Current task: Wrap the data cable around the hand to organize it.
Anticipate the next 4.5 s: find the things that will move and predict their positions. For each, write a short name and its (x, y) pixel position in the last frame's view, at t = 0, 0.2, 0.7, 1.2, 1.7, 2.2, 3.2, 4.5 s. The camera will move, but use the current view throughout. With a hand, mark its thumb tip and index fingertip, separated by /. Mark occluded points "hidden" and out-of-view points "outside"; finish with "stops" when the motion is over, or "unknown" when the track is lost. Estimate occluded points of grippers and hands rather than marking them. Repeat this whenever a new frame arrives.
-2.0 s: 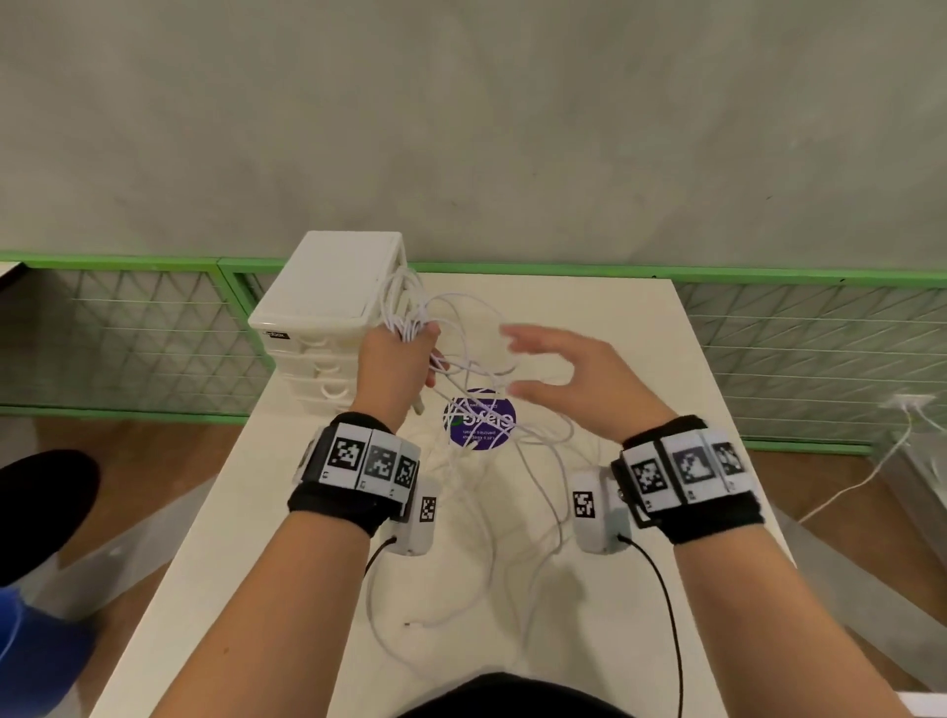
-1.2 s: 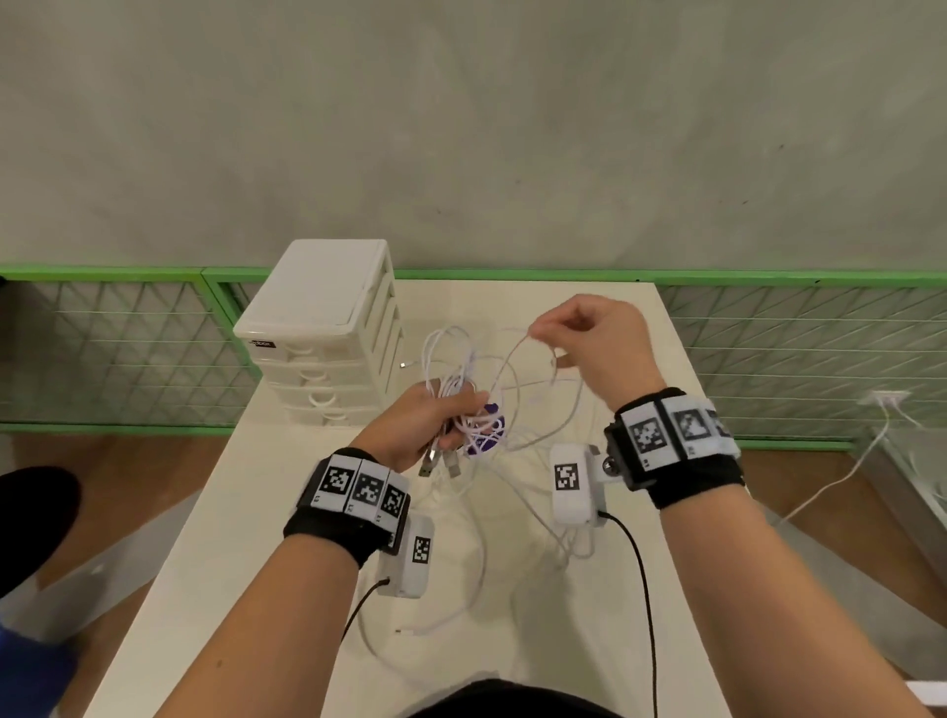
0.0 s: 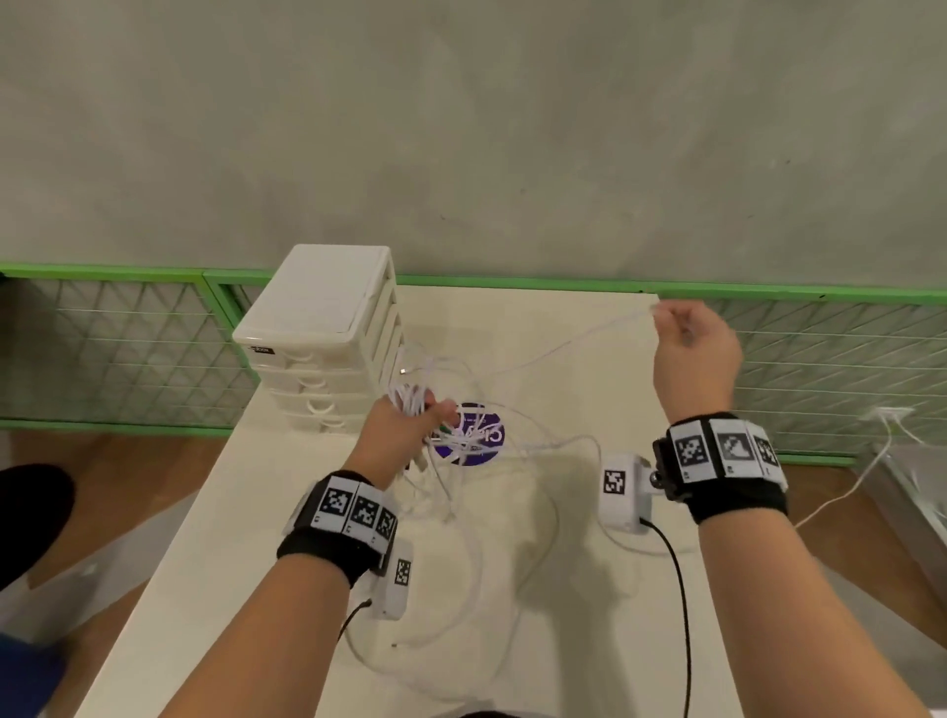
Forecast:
white data cable bundle: (441, 419) (450, 374) (476, 393) (470, 384) (471, 395) (465, 373) (469, 397) (430, 405)
left hand: (451, 402)/(441, 417) (464, 357)/(454, 363) (499, 409)/(485, 416) (494, 399)/(476, 399) (493, 414)/(473, 420) (485, 378)/(473, 380) (479, 403)/(468, 413) (432, 385)/(428, 418)
right hand: (655, 316)/(645, 310) (568, 325)/(571, 297) (606, 227)/(585, 243) (517, 381)/(509, 360) (597, 310)/(590, 317) (613, 331)/(585, 306) (540, 364)/(536, 321) (648, 300)/(644, 303)

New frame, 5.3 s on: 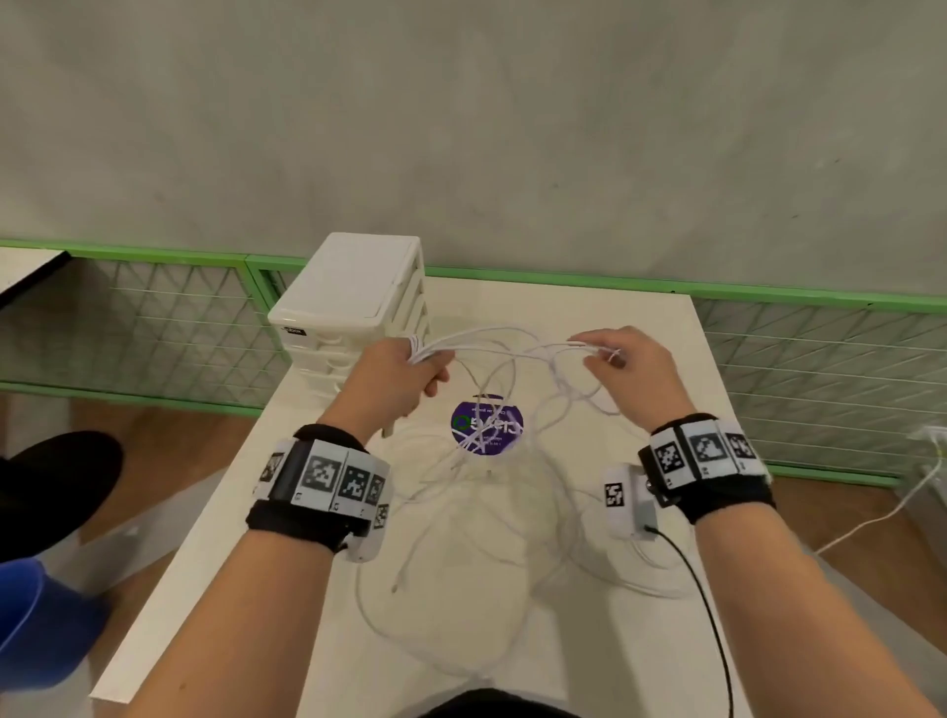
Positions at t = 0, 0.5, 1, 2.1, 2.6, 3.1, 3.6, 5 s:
white data cable bundle: (488, 370) (494, 355) (500, 347) (504, 360) (499, 378) (504, 385) (509, 391) (464, 377)
left hand: (446, 345)/(445, 375) (448, 298)/(434, 339) (534, 345)/(517, 359) (512, 358)/(516, 364) (514, 381)/(500, 398) (499, 392)/(508, 422) (517, 390)/(523, 420) (468, 350)/(475, 363)
right hand: (583, 357)/(568, 336) (587, 337)/(588, 348) (558, 322)/(547, 326) (549, 386)/(549, 369) (522, 374)/(522, 365) (589, 345)/(590, 341) (668, 339)/(659, 324) (519, 402)/(517, 398)

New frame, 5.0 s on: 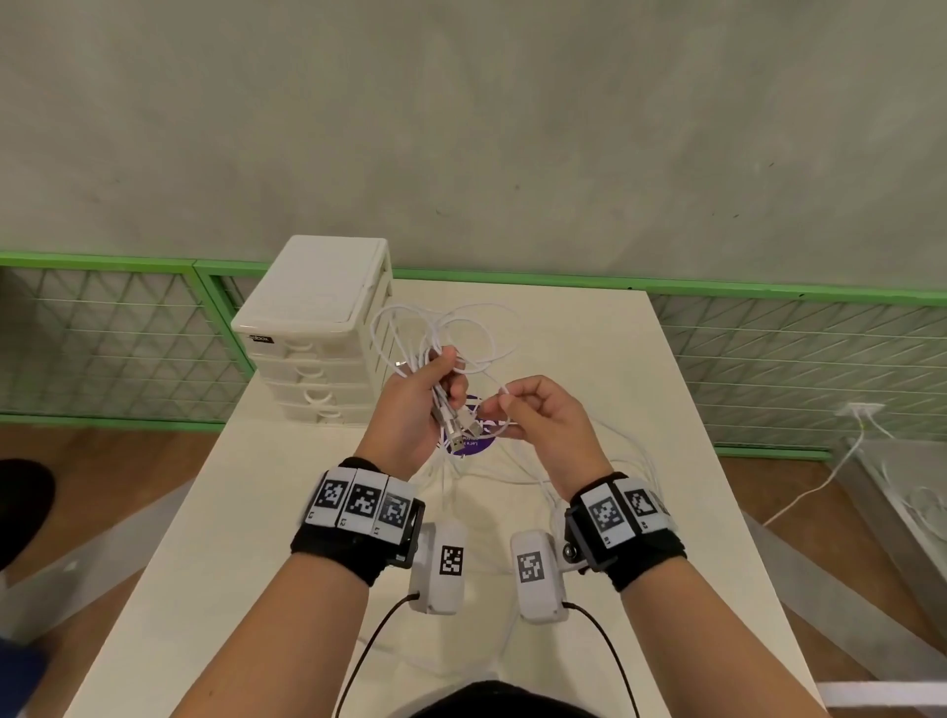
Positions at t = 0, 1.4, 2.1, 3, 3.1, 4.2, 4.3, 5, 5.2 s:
white data cable bundle: (448, 378) (447, 393) (456, 394) (466, 426) (466, 425) (457, 422) (452, 420) (459, 404) (462, 404)
left hand: (451, 351)/(459, 363) (443, 370)/(446, 402) (472, 387)/(449, 410) (474, 435)/(480, 452) (464, 436)/(471, 461) (462, 428)/(453, 450) (451, 428)/(442, 452) (479, 402)/(469, 430) (483, 404)/(468, 429)
right hand: (503, 400)/(502, 397) (654, 384)/(651, 384) (511, 393)/(530, 388) (607, 382)/(599, 386) (656, 384)/(645, 384) (566, 390)/(556, 396) (642, 372)/(625, 376) (490, 407)/(481, 412) (481, 426)/(467, 416)

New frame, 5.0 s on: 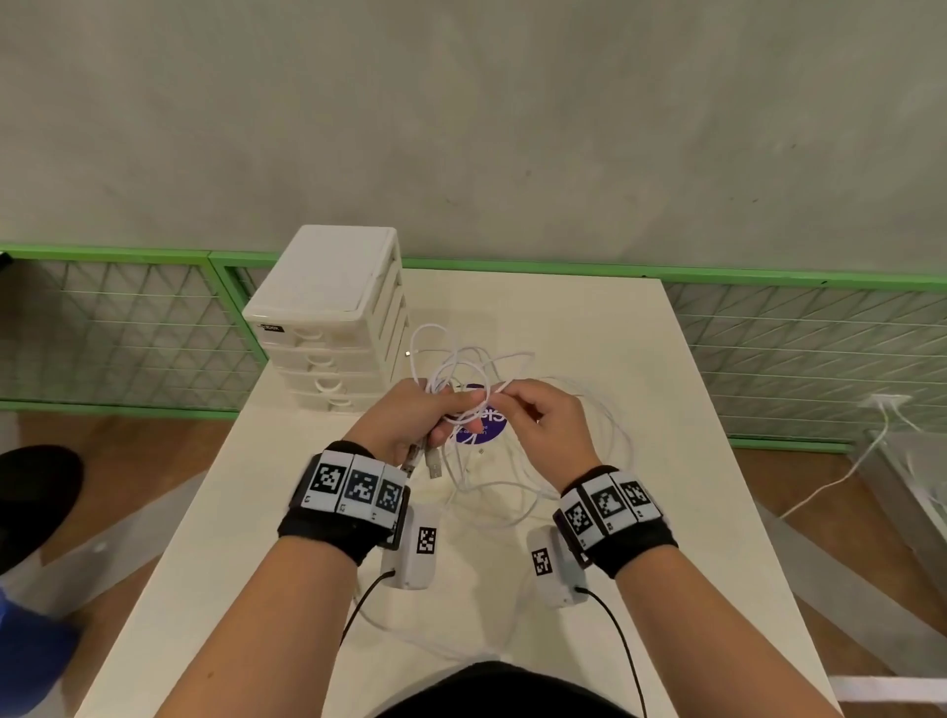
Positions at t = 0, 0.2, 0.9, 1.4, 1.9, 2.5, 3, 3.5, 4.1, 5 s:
white data cable bundle: (465, 392) (468, 392) (460, 390) (470, 393) (468, 397) (456, 362) (477, 364) (438, 408) (444, 392) (446, 383)
left hand: (485, 390)/(474, 418) (489, 392)/(473, 418) (469, 377)/(453, 398) (487, 392)/(455, 400) (468, 407)/(439, 410) (462, 336)/(463, 366) (504, 358)/(495, 383) (426, 390)/(423, 405) (451, 357)/(447, 398) (459, 374)/(457, 409)
right hand: (495, 396)/(487, 401) (487, 415)/(473, 405) (591, 390)/(613, 344) (509, 402)/(500, 388) (598, 378)/(572, 367) (581, 353)/(588, 319) (564, 304)/(542, 282) (715, 350)/(707, 329) (534, 393)/(535, 386) (613, 356)/(591, 352)

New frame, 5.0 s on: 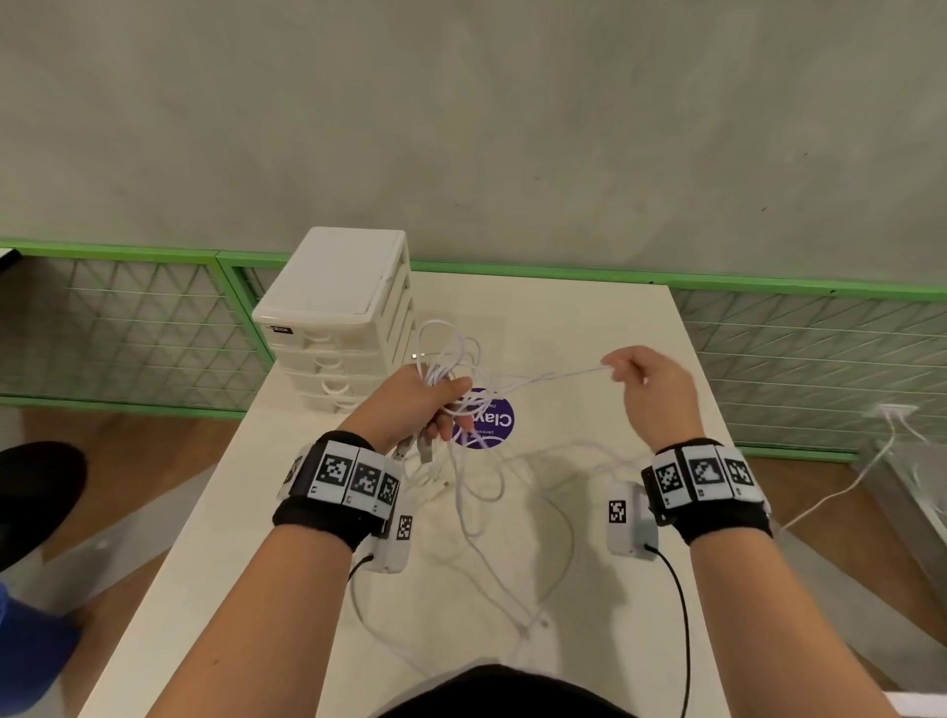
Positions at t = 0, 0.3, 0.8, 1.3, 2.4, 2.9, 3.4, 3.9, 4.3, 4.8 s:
white data cable bundle: (456, 388) (477, 373) (467, 390) (468, 387) (461, 394) (454, 390) (456, 391) (460, 378) (478, 376) (459, 407)
left hand: (469, 379)/(466, 415) (491, 353)/(498, 385) (474, 387)/(475, 416) (478, 374)/(476, 394) (443, 358)/(456, 394) (430, 352)/(442, 385) (435, 346)/(442, 379) (455, 338)/(461, 372) (494, 354)/(484, 388) (449, 394)/(449, 420)
right hand: (624, 364)/(602, 359) (514, 381)/(521, 338) (575, 351)/(577, 349) (580, 362)/(582, 351) (566, 405)/(556, 404) (676, 397)/(656, 387) (626, 442)/(591, 446) (629, 414)/(597, 399) (524, 358)/(503, 331) (697, 345)/(695, 342)

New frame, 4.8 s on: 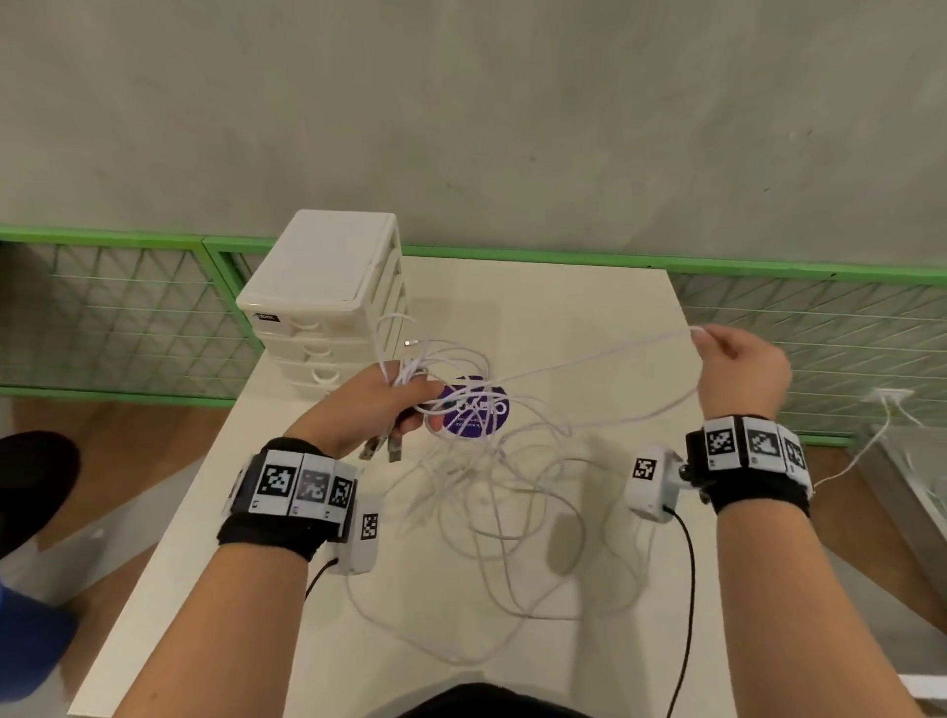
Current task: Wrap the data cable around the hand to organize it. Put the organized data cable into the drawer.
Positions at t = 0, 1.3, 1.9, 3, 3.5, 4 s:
white data cable bundle: (451, 397) (454, 374) (462, 369) (516, 366) (497, 314) (495, 327)
left hand: (440, 383)/(440, 410) (472, 348)/(451, 387) (495, 346)/(464, 387) (531, 318)/(504, 380) (406, 117)/(456, 152) (429, 131)/(468, 170)
right hand: (697, 331)/(695, 328) (509, 376)/(497, 382) (477, 406)/(485, 354) (532, 321)/(504, 307) (511, 377)/(500, 395) (501, 435)/(519, 352)

